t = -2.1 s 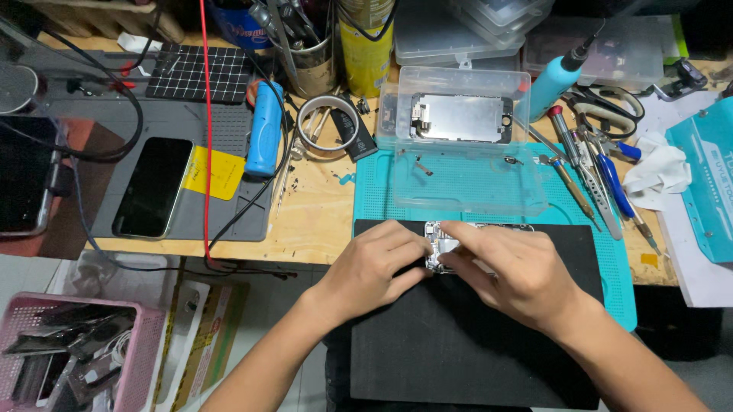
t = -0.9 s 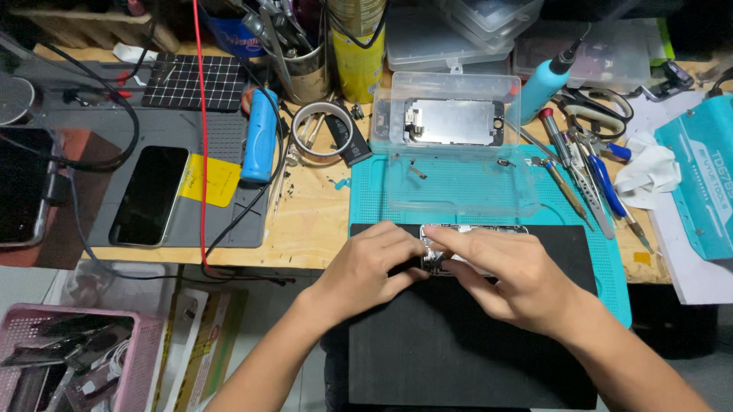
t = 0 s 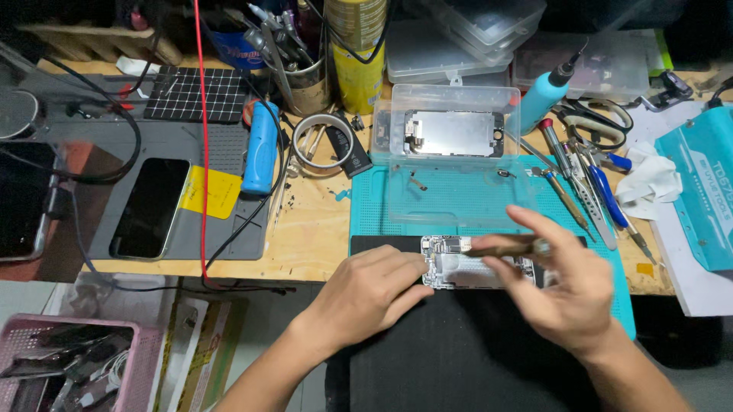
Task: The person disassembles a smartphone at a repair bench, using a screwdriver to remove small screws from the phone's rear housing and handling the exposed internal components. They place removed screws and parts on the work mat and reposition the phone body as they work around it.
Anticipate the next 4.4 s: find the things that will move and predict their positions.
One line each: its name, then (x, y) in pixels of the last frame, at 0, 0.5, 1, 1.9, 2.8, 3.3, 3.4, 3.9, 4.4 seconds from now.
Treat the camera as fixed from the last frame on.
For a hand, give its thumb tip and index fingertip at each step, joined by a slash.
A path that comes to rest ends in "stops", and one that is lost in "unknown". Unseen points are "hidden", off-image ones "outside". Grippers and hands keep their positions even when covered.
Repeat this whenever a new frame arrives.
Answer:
brass precision screwdriver: (504, 248) (552, 170) (543, 163) (569, 165) (598, 182) (599, 187) (599, 186) (592, 189) (581, 191)
left hand: (428, 293)/(425, 269) (471, 202)/(473, 183) (440, 212)/(429, 182) (486, 191)/(481, 169) (503, 203)/(497, 194) (503, 204)/(499, 195) (503, 204)/(497, 195) (504, 202)/(497, 193) (489, 209)/(480, 191)
right hand: (495, 260)/(513, 213) (537, 176)/(545, 161) (525, 168)/(532, 153) (562, 170)/(567, 156) (588, 191)/(598, 173) (582, 195)/(599, 176) (582, 195)/(595, 177) (572, 195)/(586, 175) (568, 196)/(583, 178)

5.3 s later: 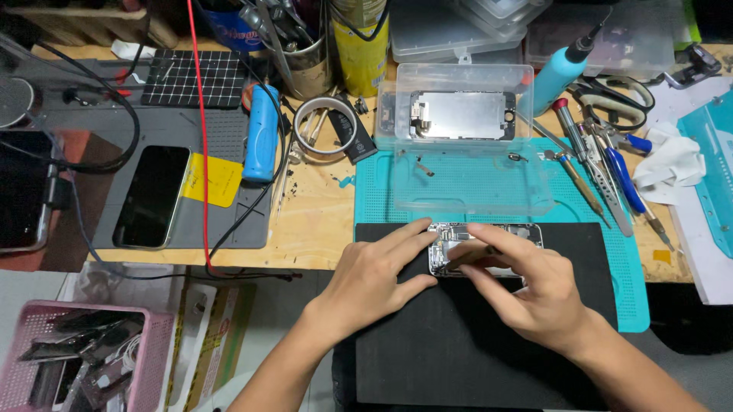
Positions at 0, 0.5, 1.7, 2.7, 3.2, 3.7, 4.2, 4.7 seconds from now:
brass precision screwdriver: (467, 257) (452, 259) (444, 258) (457, 259) (598, 224) (605, 228) (617, 237) (634, 218)
left hand: (430, 284)/(432, 235) (427, 284)/(430, 233) (437, 277)/(433, 236) (433, 278)/(431, 231) (423, 284)/(429, 269) (433, 284)/(428, 265) (448, 280)/(429, 233) (438, 236)/(423, 215)
right hand: (468, 271)/(472, 222) (461, 272)/(452, 229) (453, 273)/(434, 241) (463, 270)/(453, 226) (584, 227)/(605, 191) (589, 227)/(610, 193) (599, 234)/(622, 205) (618, 214)/(636, 192)

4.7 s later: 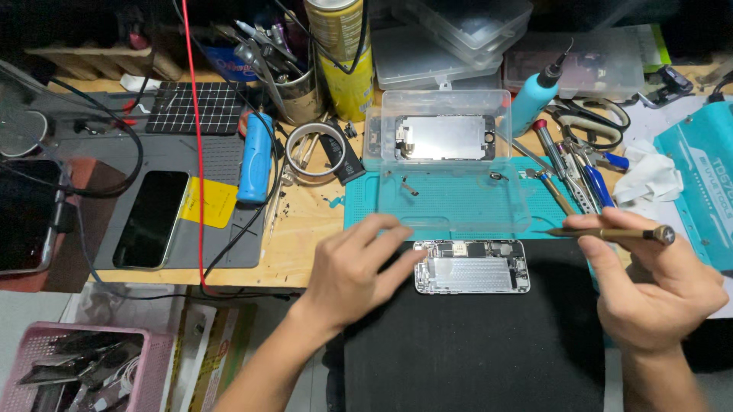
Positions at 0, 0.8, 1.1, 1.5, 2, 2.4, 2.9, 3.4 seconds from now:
brass precision screwdriver: (607, 233) (601, 180) (489, 177) (419, 171) (425, 170) (445, 181) (485, 175) (510, 172)
left hand: (421, 253)/(406, 233) (409, 232)/(382, 182) (407, 233)/(378, 172) (409, 234)/(378, 170) (411, 231)/(383, 169) (407, 217)/(396, 188) (387, 200)/(387, 201) (393, 195)/(389, 191)
right hand: (592, 229)/(607, 208) (630, 148)/(581, 174) (488, 181)/(477, 172) (414, 174)/(406, 165) (417, 173)/(409, 166) (447, 180)/(433, 179) (488, 175)/(472, 169) (511, 169)/(496, 163)

